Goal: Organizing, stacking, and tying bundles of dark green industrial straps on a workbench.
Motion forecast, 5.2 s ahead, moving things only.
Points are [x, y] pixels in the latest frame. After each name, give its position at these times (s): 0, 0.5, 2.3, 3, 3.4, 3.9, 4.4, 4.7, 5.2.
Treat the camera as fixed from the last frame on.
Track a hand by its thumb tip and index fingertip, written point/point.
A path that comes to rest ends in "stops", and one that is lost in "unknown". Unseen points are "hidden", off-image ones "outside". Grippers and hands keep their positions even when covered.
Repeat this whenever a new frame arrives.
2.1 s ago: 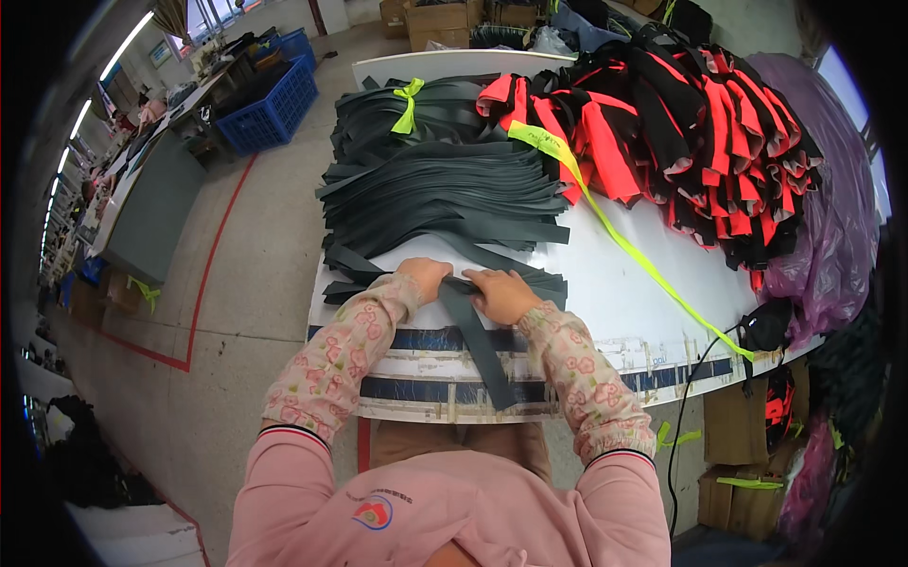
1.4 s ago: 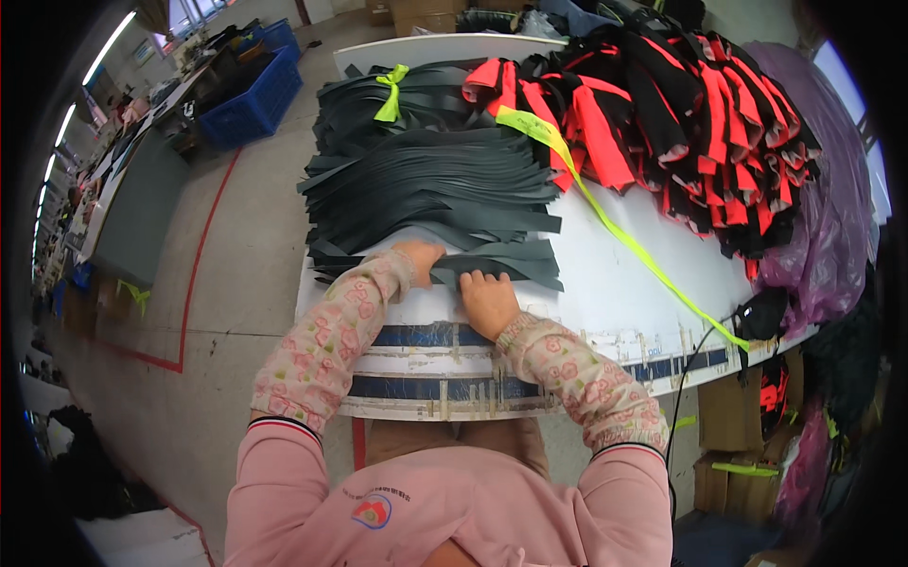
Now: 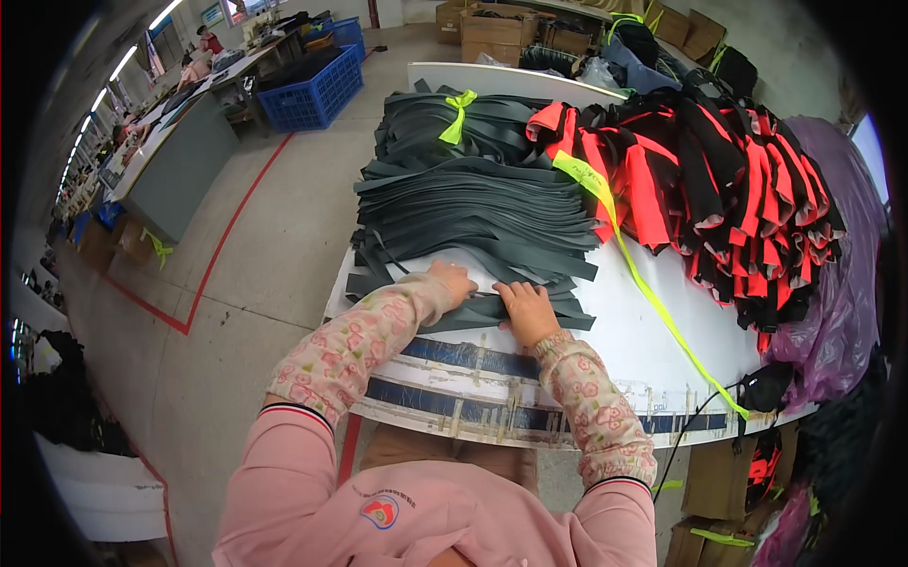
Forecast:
small bundle of dark green straps: [475, 308] [480, 314] [479, 318] [480, 313] [485, 312] [491, 325] [504, 324] [506, 319] [513, 321]
left hand: [469, 296]/[475, 287] [451, 326]/[464, 310] [449, 333]/[456, 307] [443, 331]/[448, 308] [414, 329]/[414, 307] [391, 329]/[390, 302] [403, 321]/[403, 295] [404, 322]/[409, 292] [409, 321]/[416, 289]
right hand: [506, 325]/[498, 284] [511, 329]/[504, 304] [539, 319]/[537, 317] [528, 329]/[534, 312] [565, 338]/[569, 315] [577, 347]/[597, 317] [594, 352]/[608, 326] [592, 355]/[605, 323] [598, 356]/[617, 324]

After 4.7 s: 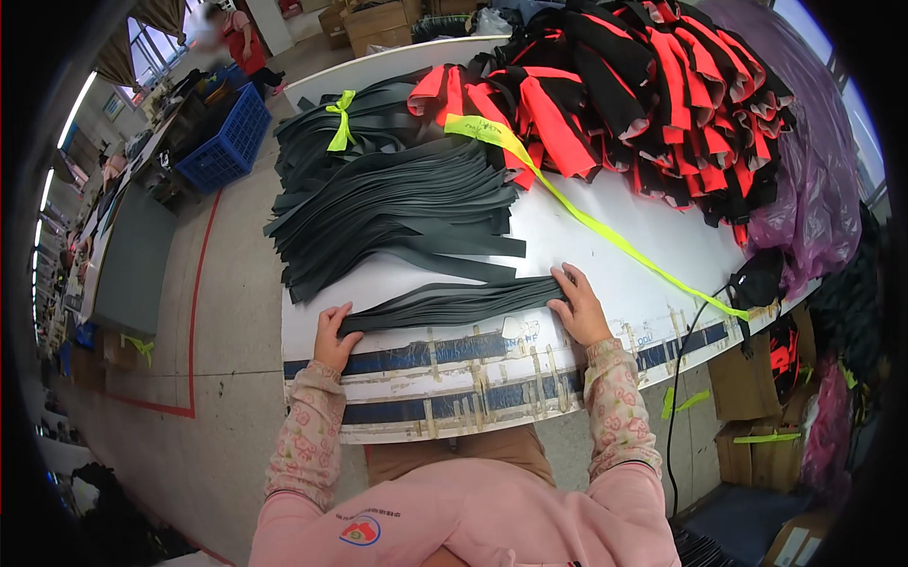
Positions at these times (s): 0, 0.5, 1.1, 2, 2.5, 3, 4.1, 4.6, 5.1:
small bundle of dark green straps: [451, 303] [459, 304] [455, 309] [276, 335] [240, 422] [250, 465] [287, 459] [301, 459] [304, 456]
left hand: [359, 339]/[352, 309] [363, 337]/[357, 305] [368, 331]/[365, 315] [191, 381]/[238, 206] [225, 416]/[245, 307] unknown
right hand: [555, 310]/[556, 274] [561, 309]/[569, 270] [557, 301]/[562, 264] [303, 309]/[277, 295] [307, 375]/[236, 295] [243, 376]/[158, 338] [288, 405]/[219, 370] [319, 407]/[258, 388] [315, 400]/[255, 371]

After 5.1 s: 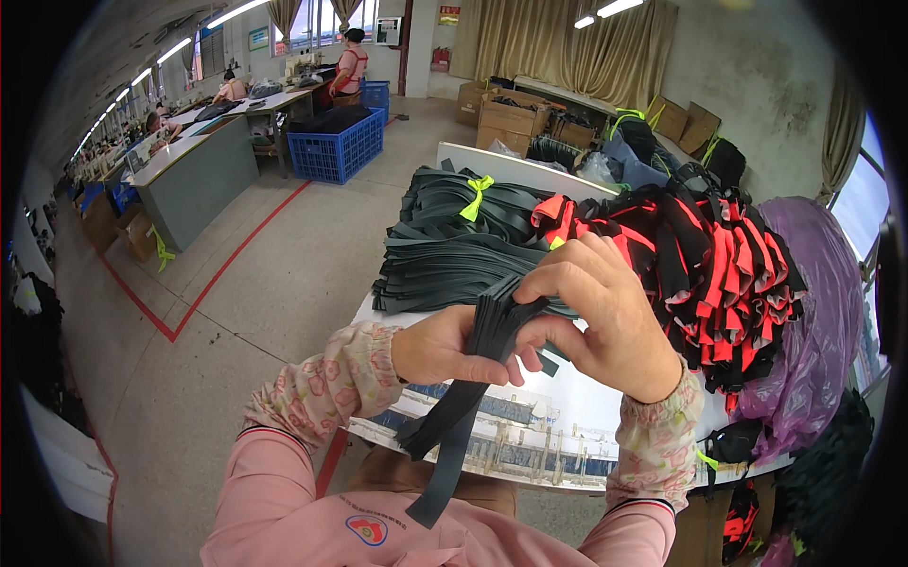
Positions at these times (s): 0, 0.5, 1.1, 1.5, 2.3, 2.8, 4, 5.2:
small bundle of dark green straps: [471, 377] [472, 385] [476, 390] [481, 394] [481, 393] [482, 393] [481, 386] [469, 338]
left hand: [509, 384]/[536, 351] [512, 390]/[537, 363] [511, 406]/[540, 378] [516, 409]/[543, 377] [520, 408]/[543, 368] [519, 412]/[545, 368] [532, 381]/[534, 356] [469, 265]/[471, 263]
right hand: [533, 334]/[538, 298] [532, 348]/[540, 306] [540, 360]/[524, 296] [541, 364]/[513, 309] [549, 394]/[527, 269] [544, 374]/[526, 318] [534, 348]/[528, 300] [494, 418]/[494, 389]

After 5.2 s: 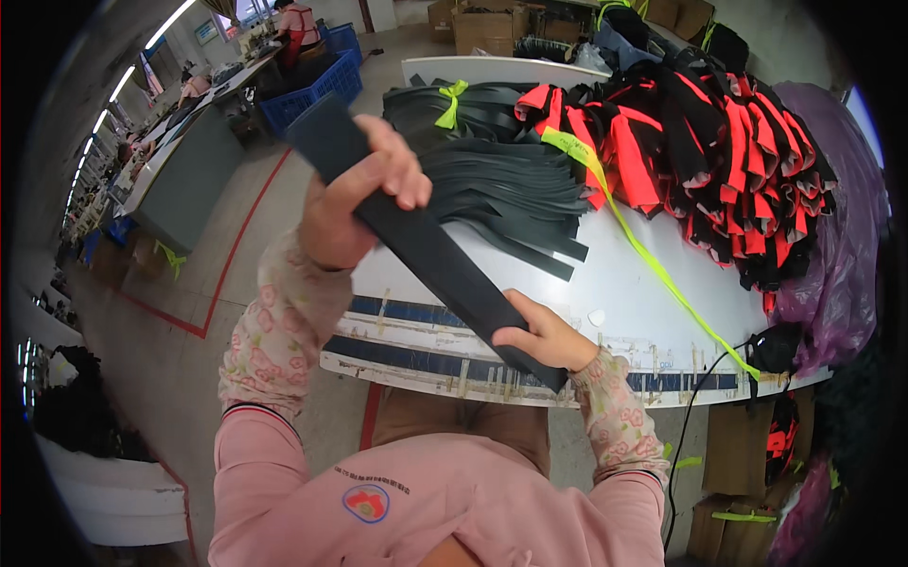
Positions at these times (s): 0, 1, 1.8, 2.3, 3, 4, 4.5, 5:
small bundle of dark green straps: [433, 255] [455, 353] [442, 310] stops
left hand: [386, 170]/[392, 167] [371, 343]/[376, 326] [357, 300]/[350, 291] [357, 297]/[352, 289] [344, 277]/[353, 295] [322, 279]/[329, 292] [333, 284]/[333, 292] [323, 277]/[329, 291]
right hand: [493, 340]/[492, 307] [569, 377]/[570, 356] [555, 319]/[557, 312] [555, 319]/[558, 313] [572, 320]/[575, 317] [576, 313]/[565, 322] [558, 323]/[553, 323] [567, 318]/[556, 324]

